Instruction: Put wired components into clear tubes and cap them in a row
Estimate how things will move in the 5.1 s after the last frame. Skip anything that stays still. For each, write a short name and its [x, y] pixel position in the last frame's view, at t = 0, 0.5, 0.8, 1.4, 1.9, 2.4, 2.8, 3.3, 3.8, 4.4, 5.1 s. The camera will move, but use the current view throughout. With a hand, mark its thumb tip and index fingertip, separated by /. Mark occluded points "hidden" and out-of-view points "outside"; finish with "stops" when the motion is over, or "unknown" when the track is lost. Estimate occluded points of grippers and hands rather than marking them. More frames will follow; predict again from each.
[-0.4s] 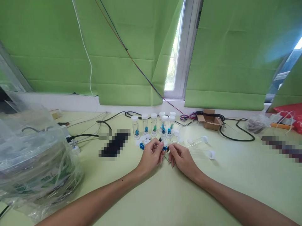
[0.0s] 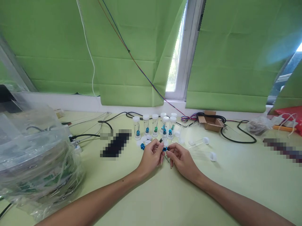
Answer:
right hand: [167, 151]/[167, 152] [170, 146]/[169, 159] [166, 151]/[167, 151] [167, 149]/[166, 152] [168, 150]/[168, 159] [167, 150]/[167, 150] [168, 149]/[168, 158] [169, 148]/[168, 151] [169, 148]/[169, 160] [166, 152]/[168, 152] [167, 152]/[168, 155]

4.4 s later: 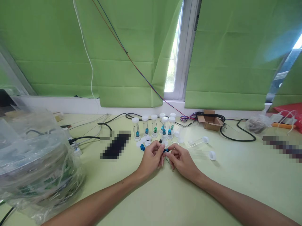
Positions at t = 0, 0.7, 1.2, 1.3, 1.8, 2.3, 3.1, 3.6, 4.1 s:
blue metal component with thin wires: [166, 150] [167, 151] [166, 151] [166, 152] [165, 150] [161, 146] [161, 153] stops
left hand: [166, 145]/[163, 152] [167, 146]/[164, 153] [166, 145]/[164, 152] [167, 146]/[166, 151] [166, 147]/[167, 143] [164, 145]/[167, 144] [163, 155]/[169, 153] [162, 157]/[169, 155] [165, 157]/[169, 157]
right hand: [166, 152]/[167, 153] [167, 152]/[168, 155] [165, 155]/[168, 157] [165, 155]/[168, 158] [166, 156]/[164, 158] [171, 149]/[168, 151] [174, 150]/[169, 147] stops

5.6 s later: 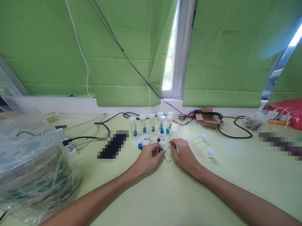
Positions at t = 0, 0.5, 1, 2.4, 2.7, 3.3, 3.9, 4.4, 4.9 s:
blue metal component with thin wires: [160, 151] [160, 151] [160, 148] [176, 148] [181, 144] [183, 141] [186, 139] stops
left hand: [166, 151]/[164, 154] [165, 144]/[162, 149] [165, 149]/[164, 153] [169, 159]/[170, 155] [167, 159]/[170, 159] [170, 143]/[171, 141] [184, 135]/[180, 125] [183, 133]/[182, 126] [180, 139]/[177, 132]
right hand: [173, 146]/[169, 145] [173, 146]/[169, 145] [174, 139]/[171, 135] [180, 138]/[178, 137] [184, 134]/[182, 134] [190, 130]/[188, 130] [188, 131]/[187, 131] [188, 132]/[186, 132] [187, 133]/[186, 133]

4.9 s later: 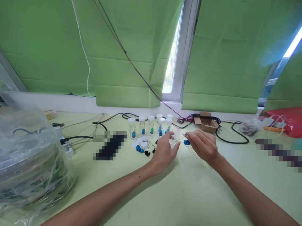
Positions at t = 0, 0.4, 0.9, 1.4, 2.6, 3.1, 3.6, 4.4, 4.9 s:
blue metal component with thin wires: [187, 143] [185, 145] [187, 143] [187, 141] [184, 147] [176, 148] [170, 151] [169, 153] [169, 154]
clear plastic tube: [174, 138] [164, 149] [165, 157] [166, 159] [167, 161] [166, 159] [164, 158] stops
left hand: [179, 142]/[176, 136] [167, 148]/[163, 142] [171, 158]/[170, 149] [173, 162]/[172, 152] [176, 165]/[175, 153] [174, 161]/[171, 152] [172, 158]/[169, 151] [171, 159]/[169, 152] [171, 159]/[169, 153]
right hand: [187, 137]/[186, 136] [188, 135]/[187, 137] [189, 135]/[188, 136] [190, 133]/[189, 135] [186, 135]/[186, 138] [184, 137]/[183, 136] [181, 141]/[178, 140] [176, 142]/[176, 147] [175, 144]/[175, 148]

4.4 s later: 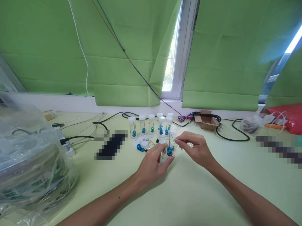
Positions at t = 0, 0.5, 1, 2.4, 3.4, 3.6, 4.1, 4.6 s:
blue metal component with thin wires: [169, 151] [169, 152] [169, 153] [168, 152] [169, 153] [169, 153] [169, 153] [164, 157]
right hand: [177, 141]/[176, 145] [176, 142]/[175, 146] [176, 143]/[174, 147] [177, 144]/[171, 133] [178, 145]/[171, 134] [178, 146]/[170, 135] [176, 150]/[171, 134] [175, 152]/[168, 139]

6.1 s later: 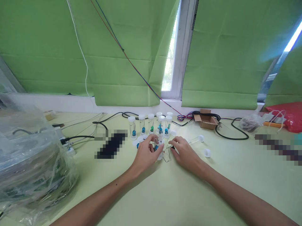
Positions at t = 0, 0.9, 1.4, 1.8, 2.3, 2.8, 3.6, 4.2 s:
small L-shaped hex key: [165, 159] hidden hidden [169, 137] [171, 141] [168, 139] [169, 141] [169, 143]
left hand: [163, 144]/[160, 142] [163, 145]/[159, 140] [164, 146]/[160, 142] [166, 148]/[162, 144] [164, 148]/[163, 144] [155, 141]/[156, 135] [159, 147]/[161, 139] [163, 150]/[164, 141]
right hand: [173, 148]/[168, 146] [166, 158]/[166, 159] [172, 155]/[169, 157] [176, 138]/[175, 141] [181, 141]/[177, 142] [177, 141]/[171, 143] stops

